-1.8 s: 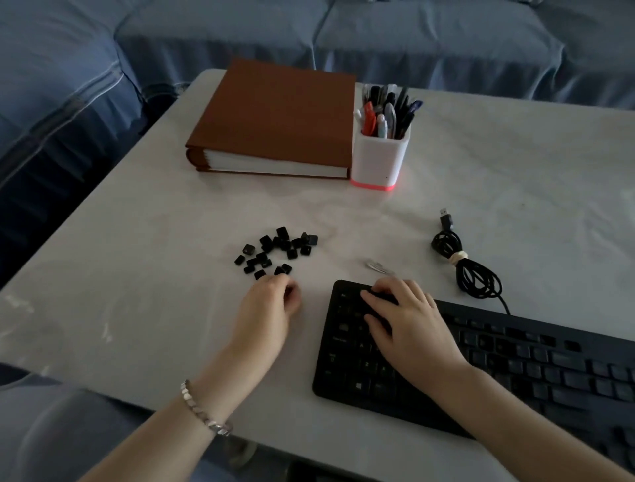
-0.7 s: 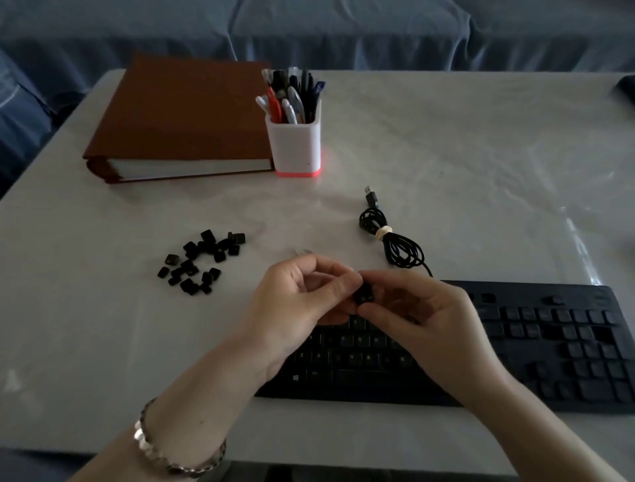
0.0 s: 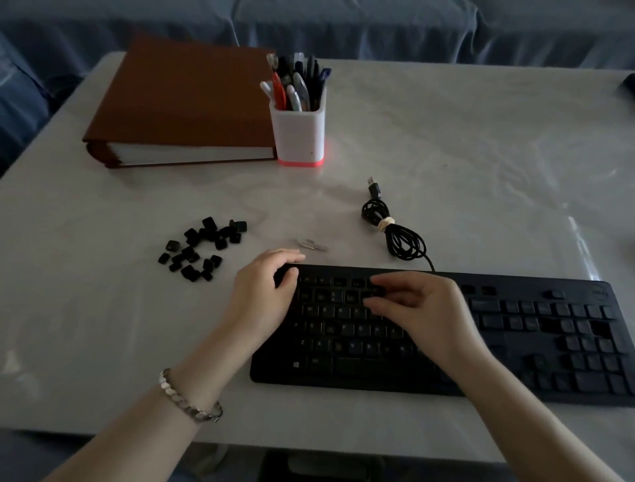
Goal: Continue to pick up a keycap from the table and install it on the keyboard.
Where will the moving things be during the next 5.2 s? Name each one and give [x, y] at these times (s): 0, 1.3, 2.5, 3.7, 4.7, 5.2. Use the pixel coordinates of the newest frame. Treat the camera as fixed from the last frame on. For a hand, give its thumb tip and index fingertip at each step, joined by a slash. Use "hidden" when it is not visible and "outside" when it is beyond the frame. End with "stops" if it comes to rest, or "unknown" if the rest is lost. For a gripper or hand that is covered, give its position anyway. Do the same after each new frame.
black keycap: [377, 291] [306, 292] [308, 293] hidden hidden hidden
black keycap: [189, 272] [189, 272] [189, 272] hidden [350, 280] [426, 280]
left hand: [292, 264]/[306, 252] [263, 277]/[270, 257] [265, 279]/[269, 255] [199, 277]/[205, 271] [327, 268]/[327, 255] [300, 278]/[315, 271]
right hand: [364, 301]/[366, 278] [300, 293]/[301, 284] [303, 297]/[301, 285] [302, 290]/[302, 289] [338, 293]/[347, 278] [421, 284]/[412, 276]

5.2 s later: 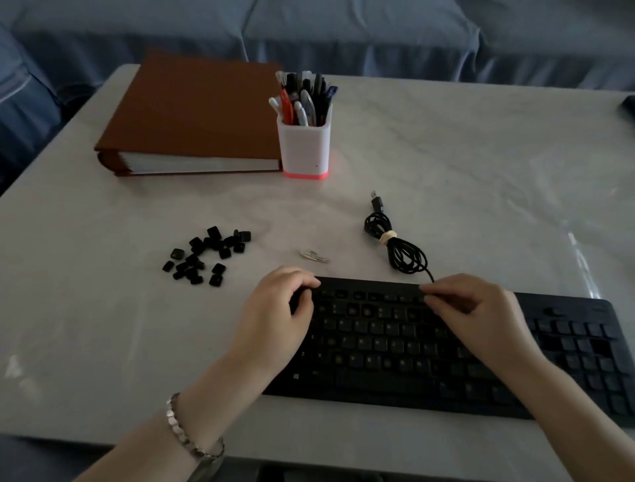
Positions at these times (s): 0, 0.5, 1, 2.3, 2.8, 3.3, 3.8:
black keycap: [427, 294] [555, 307] [516, 297] [496, 306] [499, 305] hidden hidden
left hand: [303, 289]/[317, 283] [398, 318]/[386, 291] [401, 316]/[380, 288] [403, 316]/[384, 285] [401, 316]/[383, 287] [400, 316]/[383, 287] [286, 284]/[287, 268]
right hand: [422, 298]/[413, 290] [533, 312]/[529, 289] [504, 298]/[492, 286] [489, 304]/[478, 294] [492, 307]/[487, 301] [494, 318]/[491, 310] [359, 299]/[342, 291]

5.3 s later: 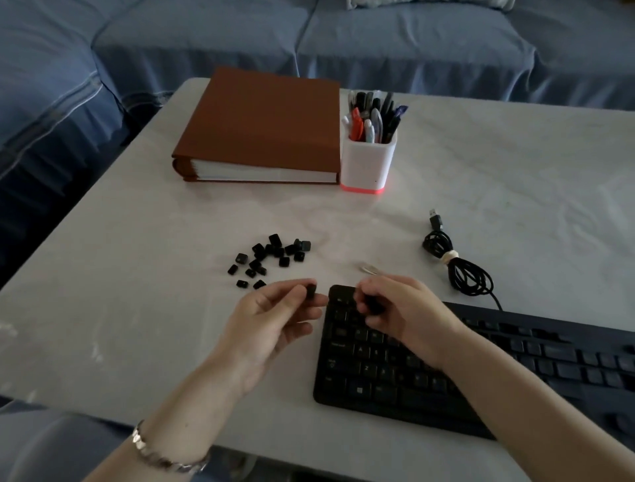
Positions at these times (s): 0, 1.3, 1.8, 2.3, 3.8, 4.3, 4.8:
black keycap: [311, 290] [449, 323] [465, 342] [518, 344] [440, 317] [442, 312] hidden
black keycap: [373, 304] [506, 344] [516, 354] hidden hidden hidden [419, 317]
left hand: [305, 289]/[317, 284] [453, 335]/[457, 318] [456, 348]/[467, 337] [408, 313]/[415, 295] [402, 318]/[403, 281] [404, 317]/[407, 281] [388, 306]/[398, 279]
right hand: [354, 289]/[352, 294] [441, 334]/[451, 324] [457, 356]/[460, 338] [504, 350]/[516, 343] [434, 311]/[428, 310] [430, 313]/[438, 308] [410, 309]/[396, 303]

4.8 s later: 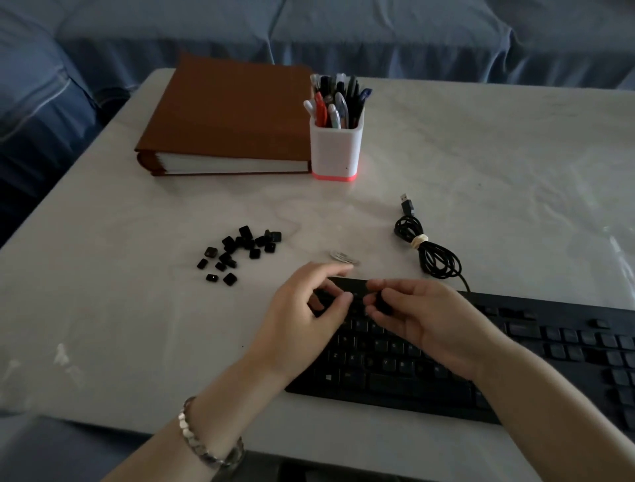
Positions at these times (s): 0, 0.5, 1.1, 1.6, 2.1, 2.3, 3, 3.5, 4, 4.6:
black keycap: [382, 302] [365, 308] [370, 305] [401, 339] [403, 305] [370, 305] [359, 307] stops
left hand: [351, 293]/[360, 264] [368, 318]/[377, 290] [369, 315]/[376, 289] [389, 348]/[401, 314] [326, 295]/[334, 271] [317, 292]/[335, 271] [304, 293]/[321, 272] [306, 295]/[323, 275] [305, 300]/[316, 271] [306, 299]/[315, 270]
right hand: [374, 294]/[359, 289] [363, 303]/[347, 301] [383, 319]/[364, 310] [394, 356]/[395, 330] [389, 311]/[391, 296] [361, 308]/[361, 283] [353, 306]/[348, 293] [352, 297]/[348, 295] [344, 304]/[345, 287] [344, 304]/[346, 292]

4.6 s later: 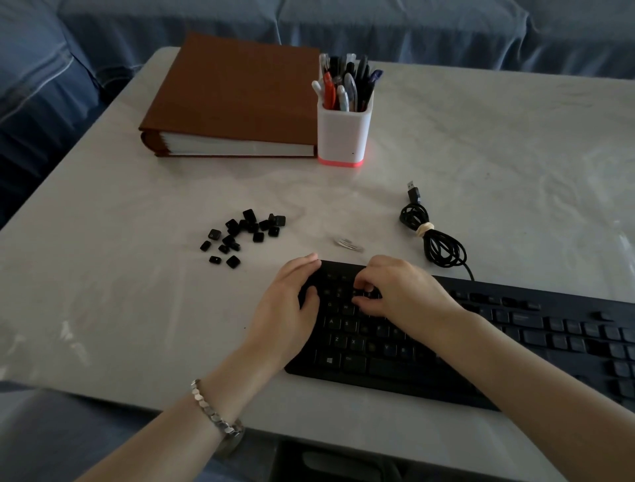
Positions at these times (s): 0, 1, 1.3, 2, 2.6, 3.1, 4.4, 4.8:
black keycap: hidden [459, 298] [452, 297] [429, 296] [445, 315] [585, 349] [598, 347] [594, 347]
left hand: [309, 283]/[319, 255] [325, 279]/[340, 256] [404, 302]/[421, 273] [431, 306]/[436, 278] [450, 322]/[455, 297] [470, 323]/[487, 304] [456, 321]/[473, 306] [456, 323]/[474, 306]
right hand: [347, 289]/[349, 277] [436, 303]/[420, 289] [431, 289]/[413, 301] [458, 283]/[400, 293] [440, 327]/[433, 299] [565, 357]/[573, 337] [588, 354]/[588, 339] [594, 354]/[588, 327]

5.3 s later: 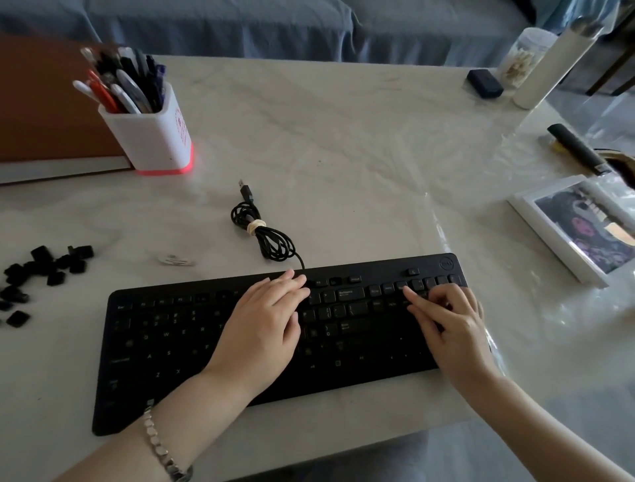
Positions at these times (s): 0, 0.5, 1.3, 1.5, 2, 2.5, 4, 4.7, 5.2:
black keycap: hidden hidden hidden hidden hidden hidden hidden [3, 292] outside
small bunch of black keycaps: [79, 256] [79, 256] [79, 256] [79, 256] [79, 256] [79, 256] [79, 256] [73, 274] [94, 239]
left hand: [292, 314]/[308, 292] [290, 315]/[307, 292] [289, 317]/[307, 292] [289, 317]/[309, 293] [290, 316]/[309, 294] [290, 316]/[308, 293] [119, 298]/[116, 262] [34, 320]/[5, 303] outside
right hand: [414, 302]/[405, 285] [412, 310]/[408, 305] [408, 312]/[404, 301] [411, 309]/[403, 297] [403, 296]/[414, 309] [411, 301]/[410, 290] [207, 283]/[200, 270] [63, 277]/[72, 271] [90, 239]/[61, 235]

